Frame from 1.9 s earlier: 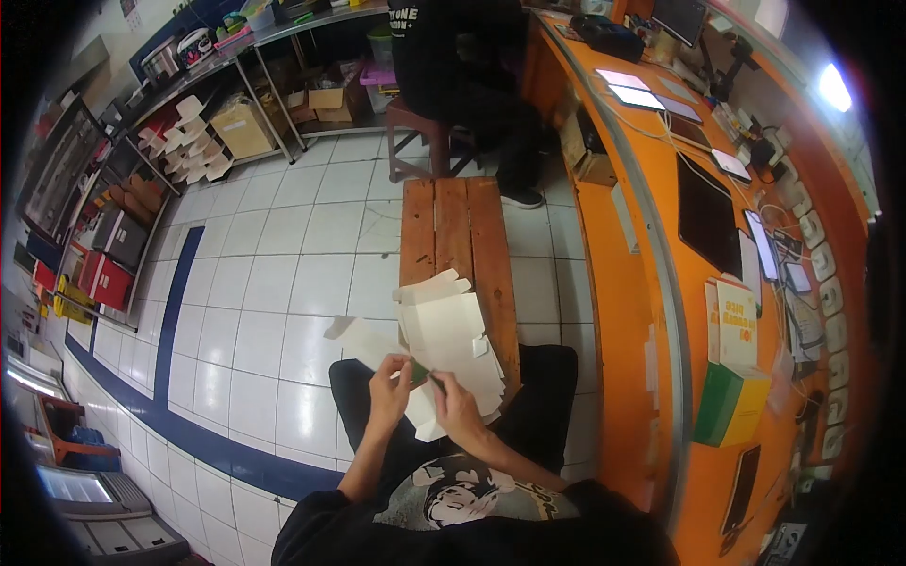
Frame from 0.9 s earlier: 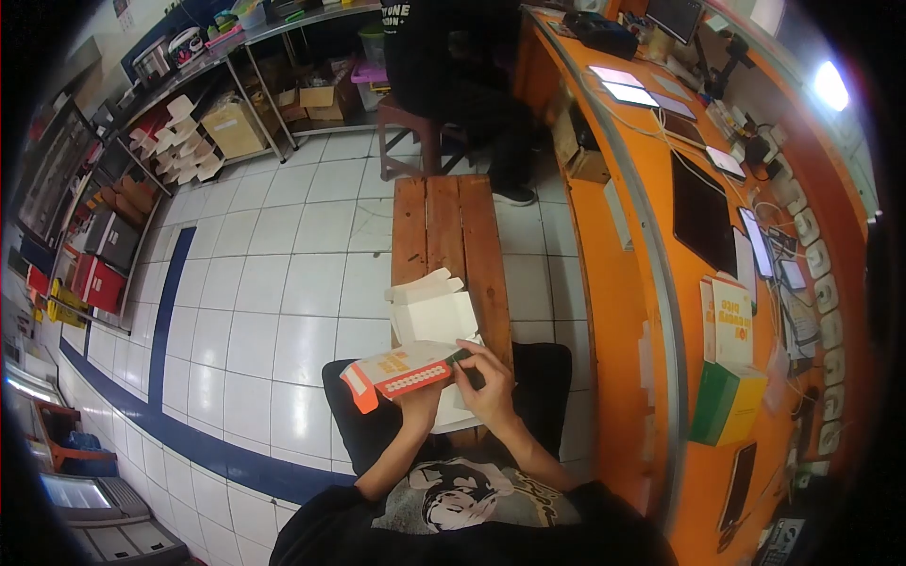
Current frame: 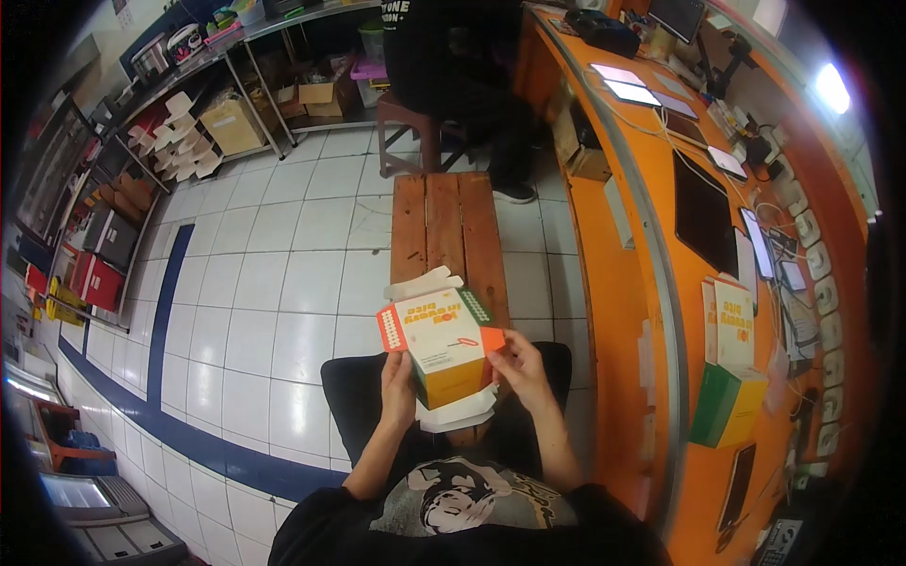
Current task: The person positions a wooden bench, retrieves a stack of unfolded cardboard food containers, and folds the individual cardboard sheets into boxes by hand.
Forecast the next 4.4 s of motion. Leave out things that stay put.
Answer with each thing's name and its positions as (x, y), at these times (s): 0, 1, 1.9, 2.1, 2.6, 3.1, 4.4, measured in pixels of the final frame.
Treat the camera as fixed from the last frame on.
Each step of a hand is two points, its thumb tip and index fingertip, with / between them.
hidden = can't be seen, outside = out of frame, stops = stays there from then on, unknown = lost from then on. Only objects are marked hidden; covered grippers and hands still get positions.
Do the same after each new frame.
printed cardboard food box: (444, 344) (436, 376) (433, 380) (433, 382) (436, 381) (437, 382) (442, 393)
left hand: (407, 353)/(413, 337) (475, 404)/(471, 385) (457, 383)/(459, 382) (456, 380)/(459, 376) (459, 383)/(460, 379) (458, 383)/(459, 379) (460, 392)/(456, 367)
right hand: (490, 352)/(496, 331) (487, 375)/(495, 357) (469, 382)/(475, 358) (464, 381)/(466, 357) (464, 377)/(468, 350) (463, 378)/(464, 353) (458, 376)/(452, 354)

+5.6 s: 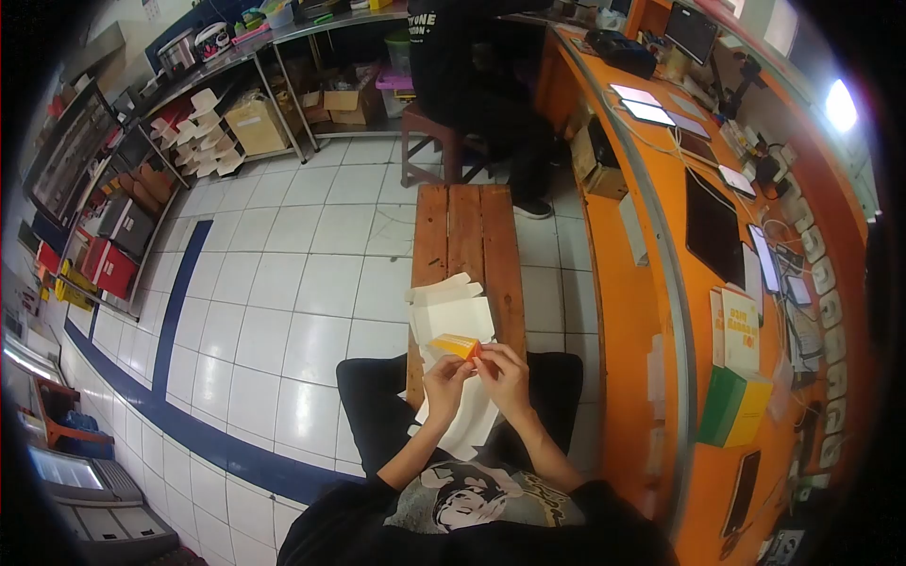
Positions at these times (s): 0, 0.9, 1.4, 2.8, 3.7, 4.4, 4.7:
printed cardboard food box: (457, 385) (446, 341) (465, 340) (446, 421) (442, 385) (462, 347) (478, 370)
left hand: (469, 363)/(468, 358) (473, 359)/(475, 354) (466, 368)/(460, 376) (449, 362)/(448, 349) (458, 379)/(463, 367) (452, 377)/(438, 352) (460, 424)/(481, 415)
right hand: (482, 360)/(484, 354) (490, 362)/(504, 321) (513, 364)/(511, 334) (468, 390)/(474, 378) (475, 382)/(475, 377) (481, 397)/(478, 376) (518, 371)/(509, 375)

